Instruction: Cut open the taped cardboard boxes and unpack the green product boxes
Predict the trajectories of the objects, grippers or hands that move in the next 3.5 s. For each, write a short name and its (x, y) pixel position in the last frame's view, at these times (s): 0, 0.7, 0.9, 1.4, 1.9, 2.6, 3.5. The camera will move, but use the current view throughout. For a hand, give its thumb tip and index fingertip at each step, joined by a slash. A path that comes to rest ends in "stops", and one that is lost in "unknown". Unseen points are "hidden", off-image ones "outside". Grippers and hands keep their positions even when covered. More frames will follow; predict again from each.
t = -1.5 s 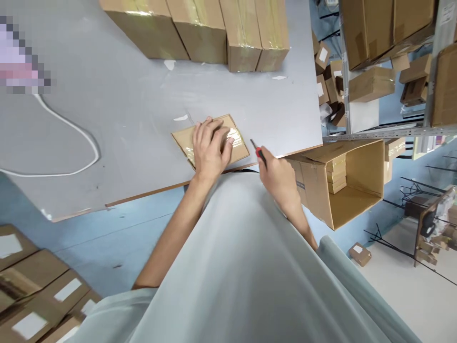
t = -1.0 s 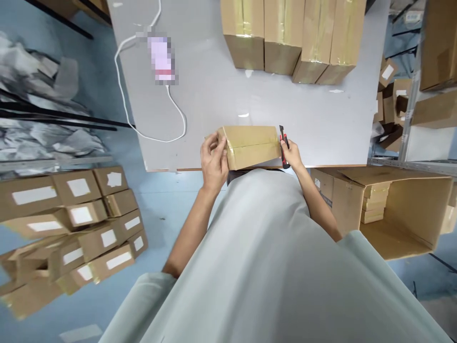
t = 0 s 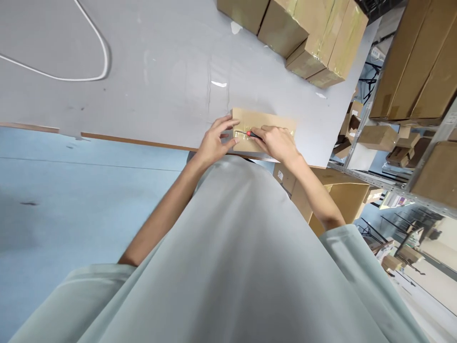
taped brown cardboard box: (263, 131) (263, 131) (263, 132) (268, 135) (260, 134) (250, 133) (264, 136)
red and black utility knife: (252, 134) (248, 131) (247, 133) (300, 142) (287, 146) (305, 153) (293, 137)
right hand: (253, 138)/(252, 134) (253, 135)/(250, 133) (253, 133)/(248, 135) (305, 144)/(297, 144) (286, 146)/(283, 147) (301, 153)/(299, 154) (290, 139)/(290, 129)

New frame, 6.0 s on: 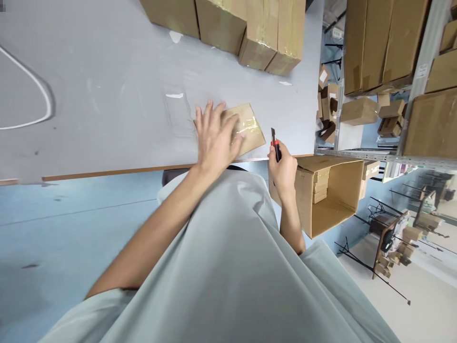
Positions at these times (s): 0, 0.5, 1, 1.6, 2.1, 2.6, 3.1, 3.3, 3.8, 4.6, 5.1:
taped brown cardboard box: (232, 132) (225, 136) (225, 134) (224, 132) (226, 137) (226, 137) (227, 136) (228, 137) (228, 136) (198, 145) (219, 129)
red and black utility knife: (276, 148) (260, 148) (260, 146) (261, 142) (266, 157) (264, 148) (265, 152) (264, 158) (260, 157) (248, 147) (261, 132)
left hand: (250, 139)/(240, 118) (254, 157)/(251, 130) (254, 155)/(253, 127) (255, 151)/(254, 126) (255, 156)/(257, 131) (256, 156)/(257, 129) (257, 157)/(256, 128) (257, 159)/(257, 130) (259, 158)/(253, 135) (200, 173)/(185, 139) (183, 133)/(176, 132)
right hand: (271, 147)/(270, 141) (261, 149)/(260, 136) (261, 147)/(260, 134) (256, 148)/(260, 133) (261, 161)/(265, 147) (258, 151)/(263, 139) (260, 156)/(263, 147) (263, 162)/(264, 152) (261, 164)/(264, 151) (239, 134)/(243, 142) (251, 129)/(256, 140)

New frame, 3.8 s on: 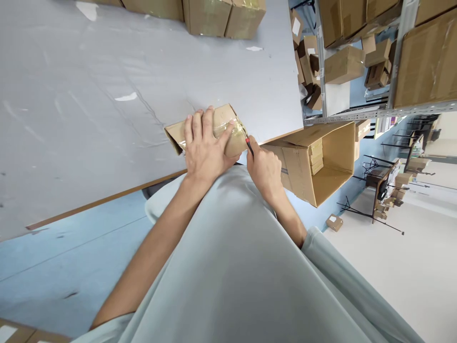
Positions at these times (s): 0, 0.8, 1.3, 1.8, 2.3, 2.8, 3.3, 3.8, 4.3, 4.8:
taped brown cardboard box: (206, 131) (176, 149) (191, 125) (191, 119) (193, 128) (190, 124) (180, 115) (172, 119) (184, 120) (185, 119)
red and black utility knife: (248, 144) (232, 135) (240, 116) (256, 109) (254, 117) (253, 124) stops
green and pink product box: hidden hidden hidden (191, 126) (191, 126) (191, 126) (191, 126) (191, 126) (203, 123) (198, 119)
left hand: (248, 149)/(233, 123) (189, 179)/(157, 146) (152, 139)/(144, 141) (157, 137)/(145, 137) (168, 153)/(154, 145) (186, 152)/(194, 135) (180, 153)/(182, 136) (173, 160)/(162, 110) (189, 133)/(188, 107) (187, 133)/(187, 110)
right hand: (252, 153)/(250, 138) (218, 124)/(226, 133) (230, 117)/(239, 127) (250, 107)/(249, 110) (219, 110)/(210, 91) (209, 93)/(199, 88) (193, 66)/(191, 63) (219, 125)/(202, 98) (232, 137)/(241, 110) (222, 138)/(230, 110)

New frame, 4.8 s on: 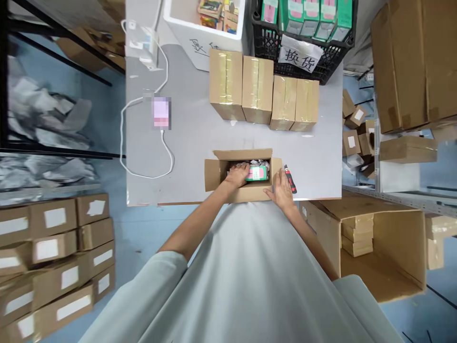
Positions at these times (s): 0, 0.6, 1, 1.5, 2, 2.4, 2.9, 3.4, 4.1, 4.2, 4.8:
green and pink product box: (255, 172) (251, 179) (250, 174) (247, 181) (218, 185) (219, 174) (230, 169) (231, 168) (236, 170) stops
left hand: (244, 181)/(251, 167) (237, 187)/(247, 169) (210, 165)/(210, 153) (212, 175)/(222, 169) (174, 150)/(207, 152) (200, 137)/(215, 142) (218, 137)/(219, 138) (215, 145)/(215, 134) (228, 151)/(221, 142) (223, 152)/(220, 142) (221, 151)/(219, 142)
right hand: (262, 190)/(275, 172) (262, 184)/(257, 167) (260, 187)/(268, 170) (253, 195)/(266, 178) (220, 208)/(229, 192) (224, 194)/(220, 193) (228, 193)/(241, 170) (234, 195)/(247, 168) (229, 194)/(249, 164) stops

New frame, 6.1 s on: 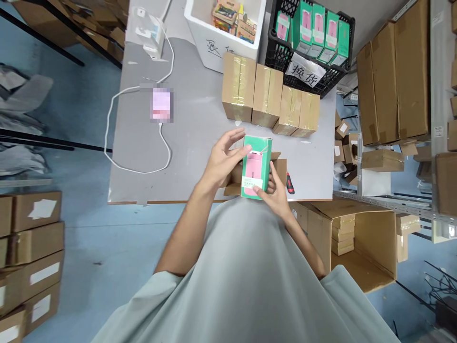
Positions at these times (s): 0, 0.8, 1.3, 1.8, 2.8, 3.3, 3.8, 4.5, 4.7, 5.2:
green and pink product box: (256, 167) (252, 166) (250, 173) (251, 163) (263, 153) (266, 162) (242, 188) (253, 168) (246, 174) (266, 166)
left hand: (253, 148)/(246, 133) (252, 153)/(242, 139) (250, 158)/(246, 141) (252, 152)/(242, 137) (262, 183)/(253, 162) (252, 183)/(247, 166) (240, 153)/(239, 160) (266, 145)/(269, 136) (262, 141)/(267, 143) (262, 165)/(256, 142)

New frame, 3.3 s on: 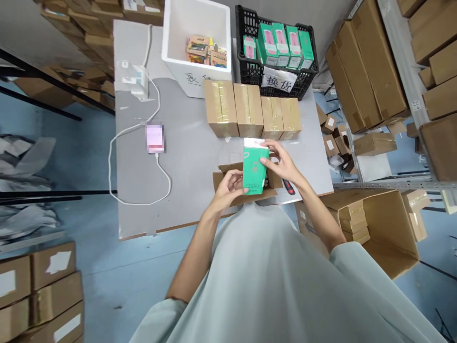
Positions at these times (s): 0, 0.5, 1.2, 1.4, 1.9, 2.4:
green and pink product box: (256, 167) (238, 196) (246, 176) (241, 182) (257, 171) (252, 165)
left hand: (248, 190)/(240, 175) (230, 164)/(232, 171) (251, 151)/(253, 143) (248, 148)/(253, 150) (250, 169)/(242, 151) (255, 191)/(245, 165)
right hand: (260, 160)/(259, 147) (239, 223)/(237, 222) (249, 178)/(237, 189) (242, 189)/(227, 200) (264, 157)/(261, 160) (257, 152)/(255, 138)

